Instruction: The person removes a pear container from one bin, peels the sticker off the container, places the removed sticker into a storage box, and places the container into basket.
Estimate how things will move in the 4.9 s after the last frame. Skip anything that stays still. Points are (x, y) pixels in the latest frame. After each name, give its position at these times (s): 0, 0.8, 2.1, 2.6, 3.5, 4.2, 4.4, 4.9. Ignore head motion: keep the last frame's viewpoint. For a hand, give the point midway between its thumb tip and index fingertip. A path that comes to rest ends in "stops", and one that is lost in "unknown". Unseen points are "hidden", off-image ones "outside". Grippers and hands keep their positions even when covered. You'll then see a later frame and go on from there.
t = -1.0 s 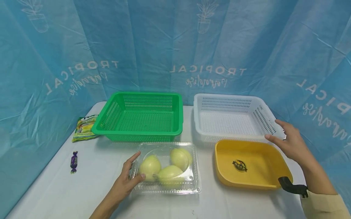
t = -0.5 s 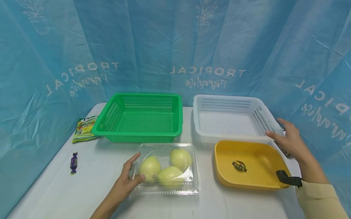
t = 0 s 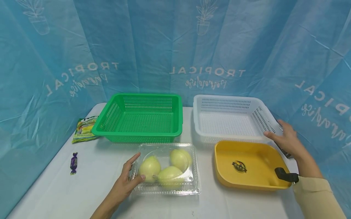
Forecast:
clear plastic container of pears: (167, 168) (167, 168) (168, 169) (166, 169) (171, 143) (190, 121) (196, 118) (206, 110)
left hand: (140, 163) (140, 163) (140, 164) (136, 163) (136, 137) (159, 114) (166, 109) (180, 103)

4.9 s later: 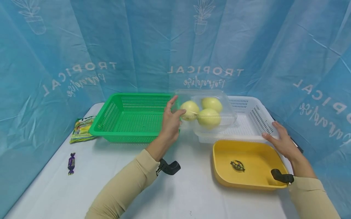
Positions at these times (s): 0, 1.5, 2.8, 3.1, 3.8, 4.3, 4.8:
clear plastic container of pears: (203, 110) (223, 118) (226, 121) stops
left hand: (178, 102) (206, 106) (208, 113) (207, 114) (207, 117) stops

